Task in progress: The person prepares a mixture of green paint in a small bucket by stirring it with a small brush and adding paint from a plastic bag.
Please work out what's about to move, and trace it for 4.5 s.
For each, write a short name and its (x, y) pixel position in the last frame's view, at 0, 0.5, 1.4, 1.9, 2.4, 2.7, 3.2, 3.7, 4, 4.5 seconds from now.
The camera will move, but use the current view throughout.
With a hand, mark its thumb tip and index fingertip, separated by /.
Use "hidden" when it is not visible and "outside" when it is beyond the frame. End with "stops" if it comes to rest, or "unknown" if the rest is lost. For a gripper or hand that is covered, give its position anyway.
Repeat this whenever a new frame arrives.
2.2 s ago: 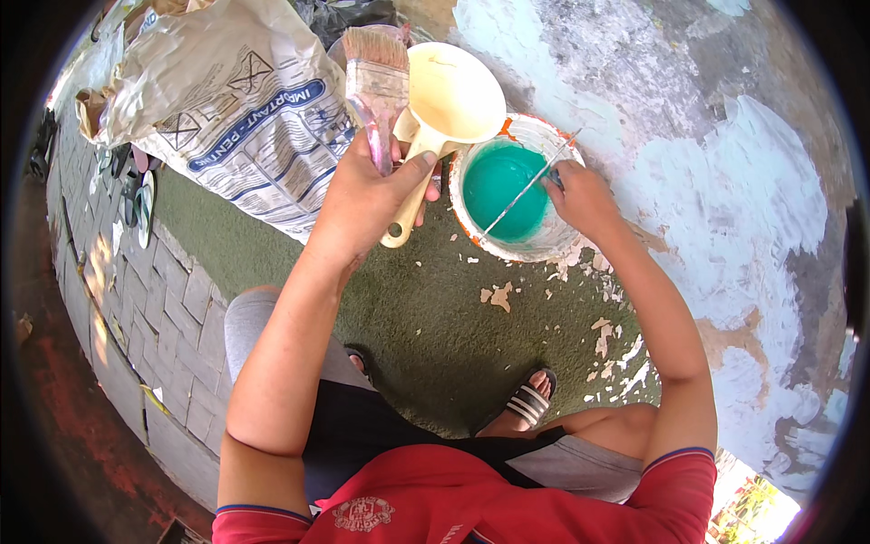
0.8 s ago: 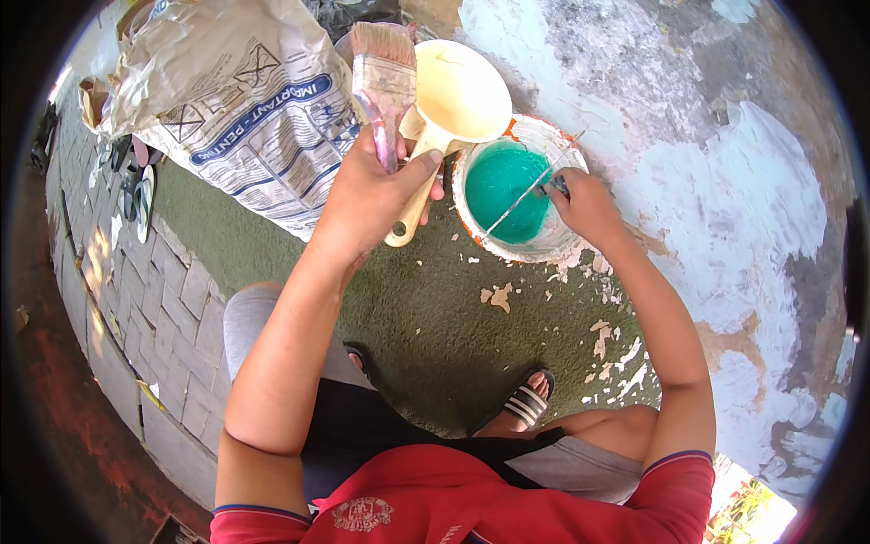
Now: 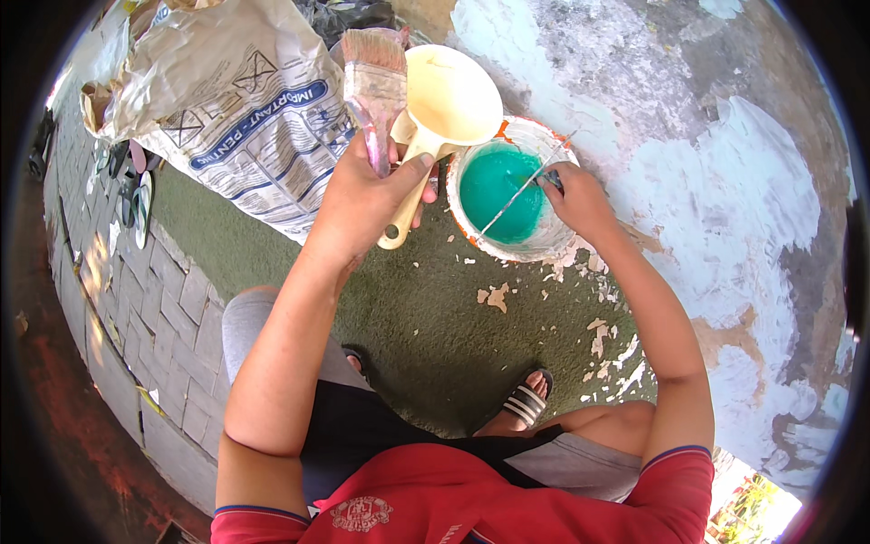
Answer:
putty knife with black handle: (541, 178) (510, 211) (548, 188) (540, 174) (579, 158) (566, 169) (536, 191) (571, 164) (594, 156) (596, 162)
left hand: (434, 154)/(417, 143) (435, 155)/(419, 145) (435, 155)/(419, 147) (432, 159)/(419, 147) (434, 155)/(422, 146) (438, 155)/(428, 149) (438, 150)/(420, 149) (444, 150)/(427, 151) (446, 149)/(430, 149) (447, 151)/(437, 150)
right hand: (544, 182)/(550, 177) (508, 220)/(511, 209) (547, 191)/(556, 186) (554, 171)/(565, 174) (610, 148)/(614, 156) (593, 161)/(597, 168) (549, 181)/(556, 193) (604, 157)/(603, 169) (637, 157)/(629, 155) (641, 166)/(631, 161)

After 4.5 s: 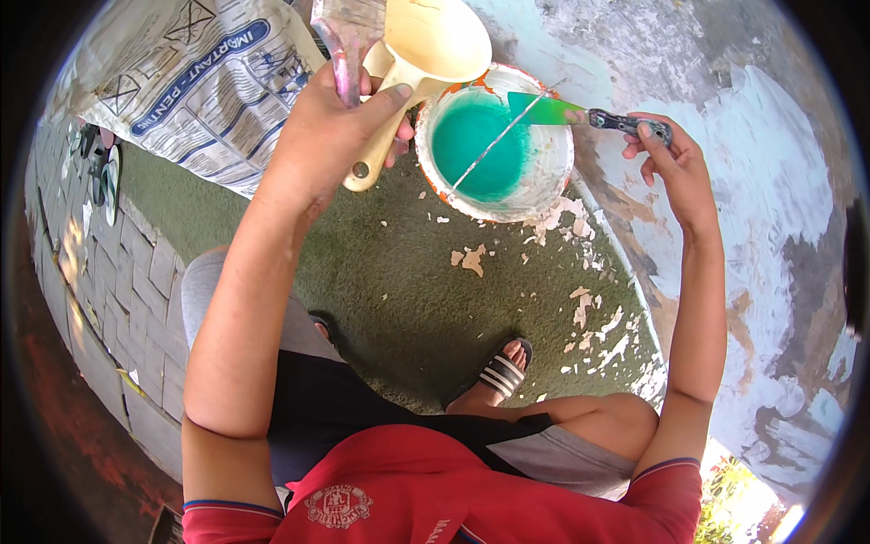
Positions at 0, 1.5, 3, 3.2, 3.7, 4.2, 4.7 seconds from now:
wide paintbrush with pink handle: (347, 27) (333, 28) (345, 31) (343, 32) (348, 32) (323, 22) (325, 26)
cream plastic water dipper: (427, 50) (414, 47) (420, 40) (415, 38) (417, 36) (411, 30) (403, 37)
putty knife with black handle: (590, 117) (530, 145) (530, 145) (523, 145) (524, 144) (516, 125) (483, 151)
left hand: (409, 90)/(400, 91) (397, 84)/(385, 91) (402, 103)/(395, 82) (395, 103)/(389, 82) (399, 105)/(389, 71) (387, 88)/(376, 77) (390, 86)/(377, 81)
right hand: (642, 125)/(630, 120) (556, 134)/(567, 131) (543, 130)/(549, 122) (538, 121)/(536, 121) (532, 125)/(537, 120) (513, 127)/(527, 124) (490, 158)/(495, 147)

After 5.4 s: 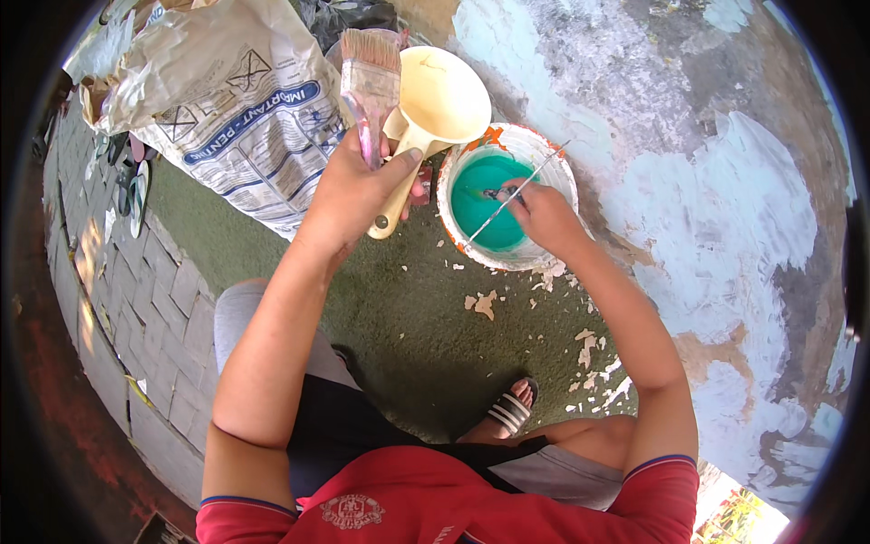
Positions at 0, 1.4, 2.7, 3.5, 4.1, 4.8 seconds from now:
wide paintbrush with pink handle: (370, 90) (367, 90) (369, 90) (380, 95) (388, 129) (144, 490)
cream plastic water dipper: (435, 107) (431, 109) (432, 110) (449, 108) (447, 110) (113, 379)
small white and orange paint bucket: (507, 196) (507, 196) (507, 196) (507, 196) (513, 206) (543, 204)
putty knife with black handle: (495, 194) (524, 179) (540, 188) (548, 187) (533, 210) (600, 257)
left hand: (423, 149)/(409, 142) (418, 154)/(411, 144) (421, 150)/(412, 141) (427, 160)/(412, 145) (422, 214)/(402, 176) outside
right hand: (506, 199)/(511, 193) (528, 182)/(538, 179) (559, 189)/(570, 194) (569, 175)/(573, 178) (556, 158)/(535, 170) (627, 171)/(614, 198)

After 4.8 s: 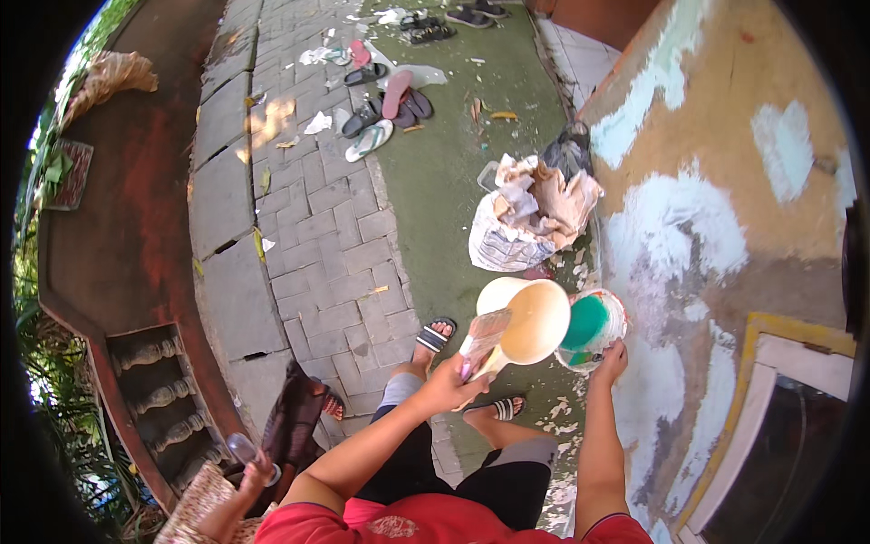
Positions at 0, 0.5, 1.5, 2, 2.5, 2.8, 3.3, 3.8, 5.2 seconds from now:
wide paintbrush with pink handle: (481, 340) (217, 271) (152, 167) (174, 72) outside outside outside outside outside
cream plastic water dipper: (527, 324) (281, 241) (172, 149) (193, 64) outside outside outside outside hidden
small white and orange paint bucket: (589, 329) (638, 326) outside outside outside outside outside outside outside
putty knife with black handle: (593, 358) (667, 417) outside outside outside outside outside outside outside
left hand: (488, 380)/(482, 368) (274, 311)/(267, 298) (172, 167)/(170, 171) (189, 76)/(187, 78) (219, 5)/(218, 6) outside outside outside outside
right hand: (619, 339)/(610, 344) (716, 315)/(704, 326) outside outside outside outside outside outside outside

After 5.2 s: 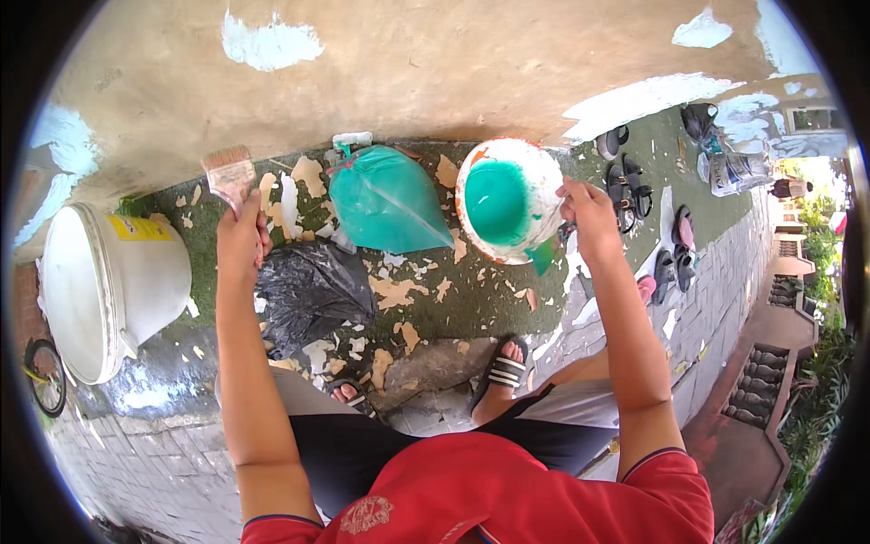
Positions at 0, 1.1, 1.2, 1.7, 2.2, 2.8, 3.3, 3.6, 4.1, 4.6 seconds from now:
wide paintbrush with pink handle: (232, 182) (258, 190) (260, 191) (272, 189) (273, 194) (287, 298) (287, 303) (287, 296) stops
putty knife with black handle: (559, 237) (549, 190) (539, 187) (539, 194) stops
left hand: (255, 191)/(257, 215) (271, 198)/(275, 220) (271, 200)/(275, 222) (283, 199)/(287, 218) (276, 203)/(283, 226) (280, 308)/(268, 319) (282, 310)/(259, 316) (333, 193)/(325, 185) (347, 174)/(341, 161) (342, 163)/(336, 158)
right hand: (564, 179)/(560, 195) (595, 156)/(568, 159) (577, 155)/(555, 162) (580, 160)/(588, 156) (616, 140)/(613, 133) (537, 165)/(536, 153) (473, 193)/(473, 184) (414, 185)/(415, 181) (359, 159)/(355, 153) (364, 160)/(360, 151)

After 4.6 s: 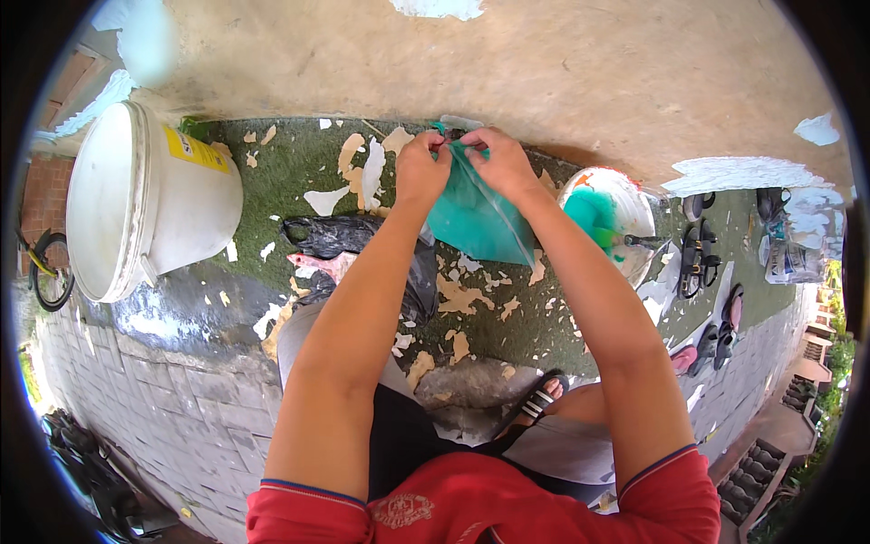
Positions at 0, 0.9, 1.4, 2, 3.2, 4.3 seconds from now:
left hand: (444, 147)/(438, 140) (429, 159)/(430, 149) (424, 160)/(430, 145) (429, 149)/(435, 135) (435, 161)/(430, 152) (462, 160)/(457, 150)
right hand: (470, 151)/(467, 141) (429, 159)/(441, 146) (429, 155)/(441, 146) (435, 141)/(445, 140) (447, 148)/(450, 148) (480, 151)/(473, 161)

